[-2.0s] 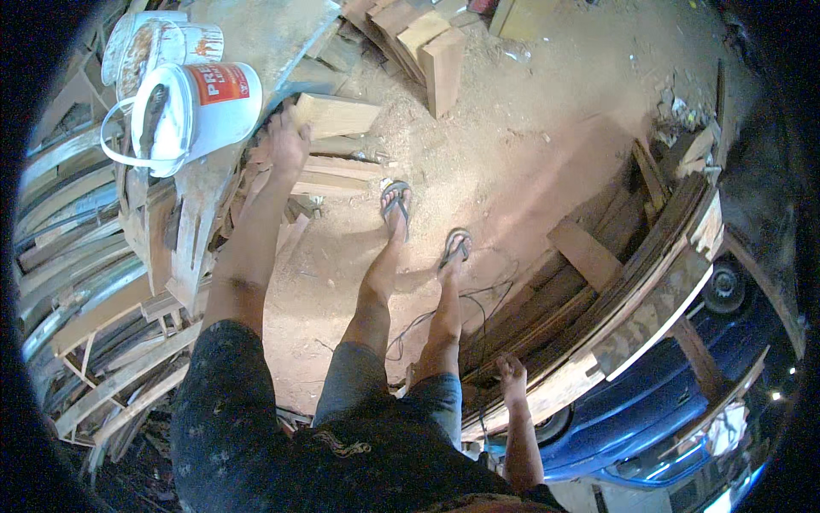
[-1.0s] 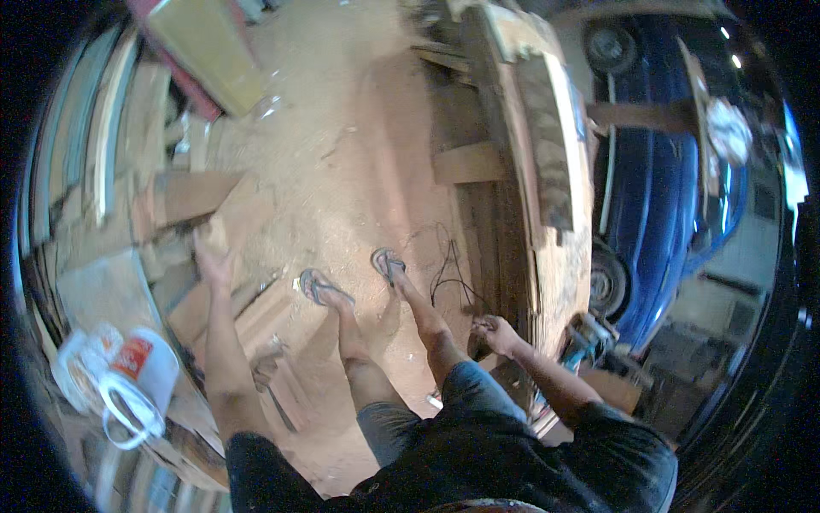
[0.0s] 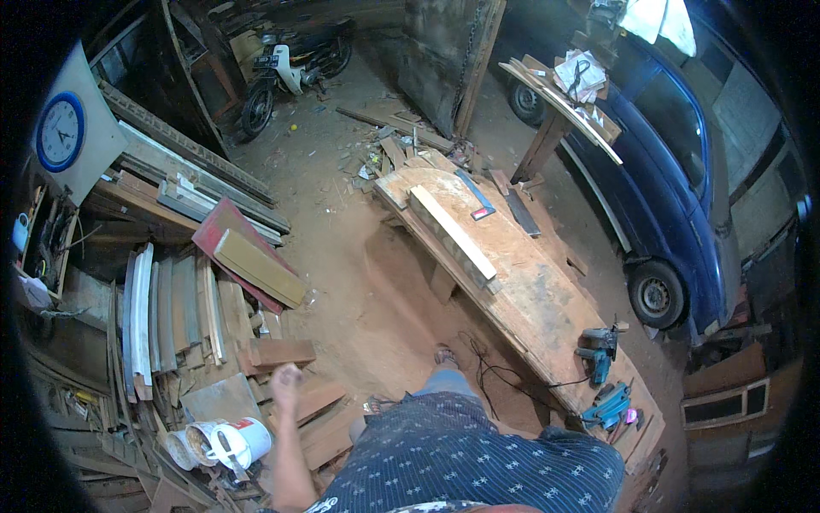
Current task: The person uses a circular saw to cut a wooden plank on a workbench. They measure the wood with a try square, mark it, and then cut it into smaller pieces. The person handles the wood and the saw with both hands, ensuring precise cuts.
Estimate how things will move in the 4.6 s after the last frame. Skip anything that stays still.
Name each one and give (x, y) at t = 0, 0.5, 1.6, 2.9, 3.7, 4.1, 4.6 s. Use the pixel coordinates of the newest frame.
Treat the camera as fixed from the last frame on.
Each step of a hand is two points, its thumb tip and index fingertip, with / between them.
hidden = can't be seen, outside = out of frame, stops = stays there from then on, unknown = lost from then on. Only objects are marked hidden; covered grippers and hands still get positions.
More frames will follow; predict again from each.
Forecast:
left hand: (292, 370)/(292, 369) (289, 309)/(283, 254) (598, 285)/(586, 236) (557, 269)/(537, 211) (593, 340)/(611, 312) (606, 240)/(605, 216) (465, 263)/(445, 241)
right hand: (514, 416)/(515, 425) (635, 213)/(621, 200) unknown

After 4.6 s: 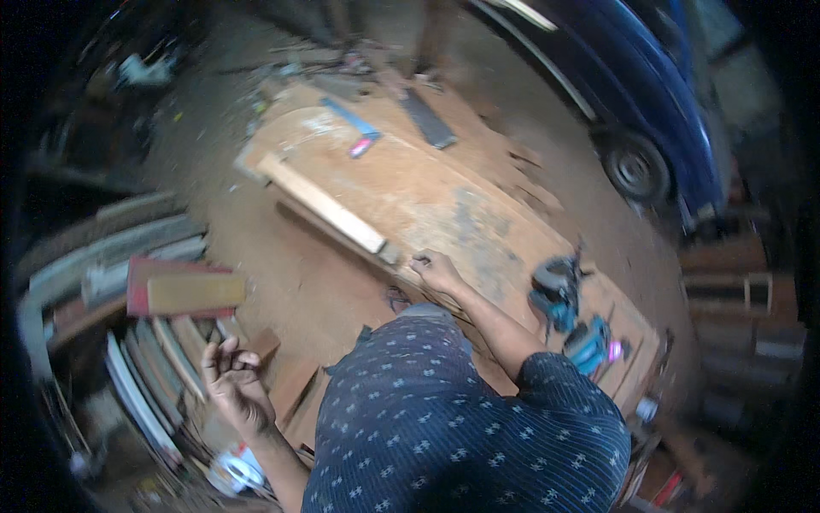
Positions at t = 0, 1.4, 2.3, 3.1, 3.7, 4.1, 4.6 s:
teal circular saw with wooden guide fence: (557, 291) (548, 245) (408, 211) (421, 256) (388, 290) (382, 289) (350, 308)
left hand: (229, 385)/(213, 342) (317, 342)/(313, 340) (256, 216)/(303, 194) (321, 264)/(349, 237) (297, 264)/(327, 255) (298, 230)/(322, 213) (268, 253)/(285, 240)
right hand: (413, 262)/(417, 257) (556, 253)/(560, 246) (393, 231)/(381, 229) (459, 182)/(444, 194) (410, 215)/(407, 243) (413, 217)/(405, 239) (336, 259)/(338, 276)

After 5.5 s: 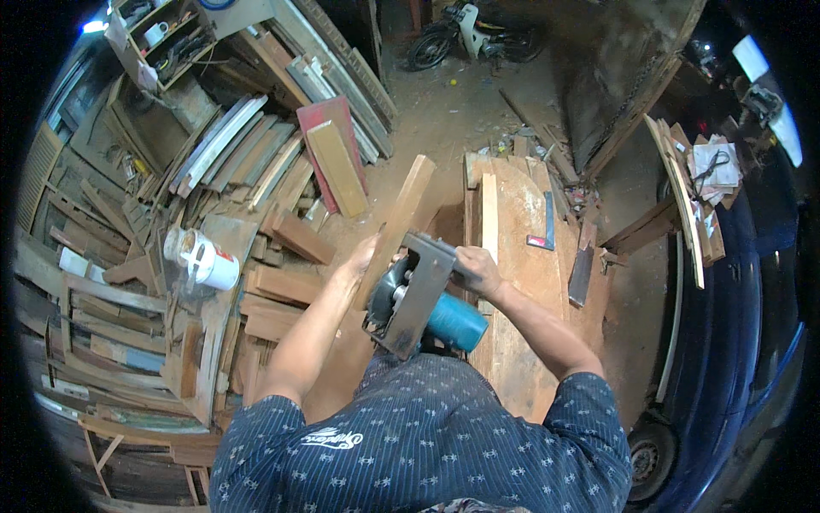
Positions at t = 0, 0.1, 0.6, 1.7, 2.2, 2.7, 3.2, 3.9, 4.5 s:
left hand: (396, 234)/(410, 236) (402, 233)/(414, 237) (404, 228)/(420, 243) (389, 229)/(404, 240) (366, 230)/(384, 244) (366, 231)/(386, 244) (361, 237)/(382, 250) (357, 241)/(374, 248) (356, 241)/(375, 254)
right hand: (450, 271)/(452, 258) (450, 272)/(450, 252) (476, 264)/(455, 258) (453, 278)/(445, 275) (588, 317)/(569, 295) (615, 349)/(609, 351) (618, 380)/(610, 396) (464, 279)/(457, 283) (479, 275)/(466, 263)

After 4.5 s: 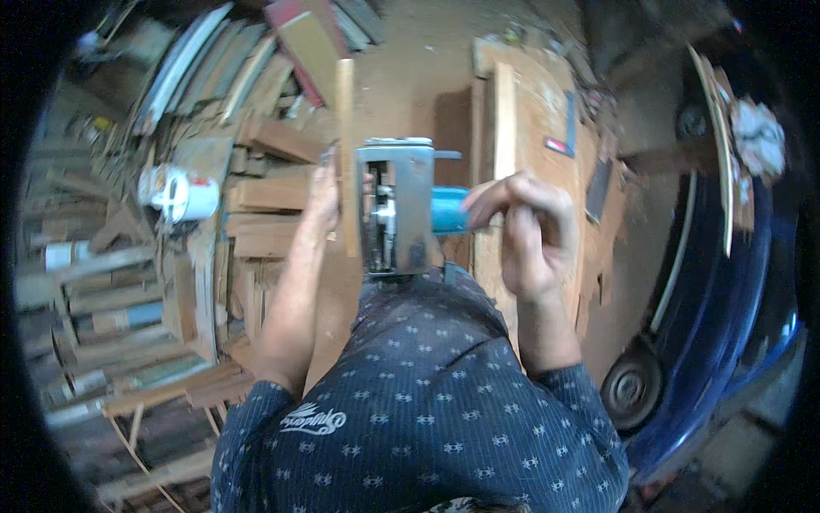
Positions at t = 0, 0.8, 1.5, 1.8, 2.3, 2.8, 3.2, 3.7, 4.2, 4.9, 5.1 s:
teal circular saw with wooden guide fence: (402, 208) (391, 208) (380, 226) (358, 255) (348, 265) (398, 211) (399, 211) (394, 213) (390, 222) (392, 228) (391, 228)
steel try square with red handle: (568, 128) (568, 128) (568, 128) (568, 128) (569, 133) (534, 111) (435, 160) (662, 291) (505, 245) (396, 220) (392, 208)
left hand: (331, 149)/(358, 161) (324, 151)/(353, 162) (306, 186)/(326, 192) (281, 229)/(297, 232) (274, 255)/(282, 252) (324, 163)/(350, 170) (331, 154)/(353, 160) (319, 165)/(343, 170) (312, 173)/(340, 180) (318, 175)/(341, 178) (316, 178)/(340, 183)
right hand: (509, 225)/(489, 204) (477, 171)/(448, 139) (559, 186)/(552, 196) (560, 158)/(570, 164) (555, 145)/(556, 151) (557, 156)/(553, 150) (507, 158)/(517, 174) (657, 345)/(634, 278) unknown

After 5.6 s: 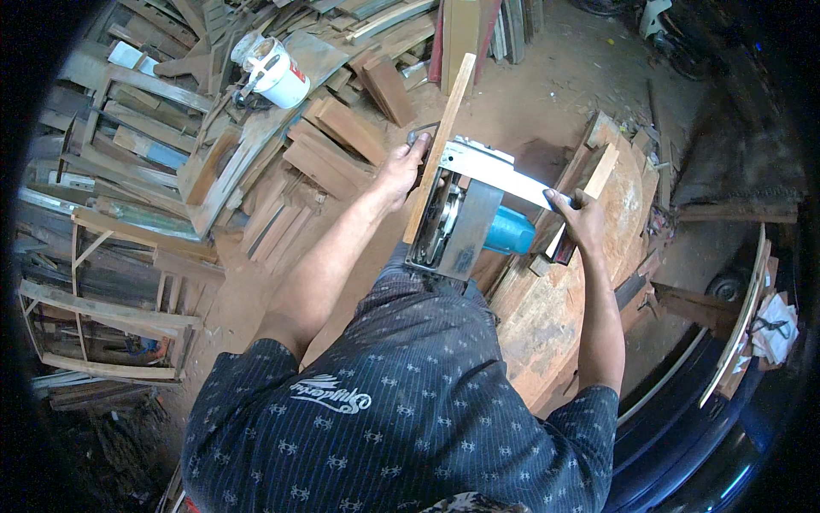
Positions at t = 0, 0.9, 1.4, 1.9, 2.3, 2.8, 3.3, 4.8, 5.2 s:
right hand: (549, 195)/(568, 212) (550, 200)/(569, 219) (550, 208)/(566, 222) (554, 211)/(570, 227) (554, 209)/(568, 224) (553, 206)/(571, 222) (556, 206)/(574, 222) stops

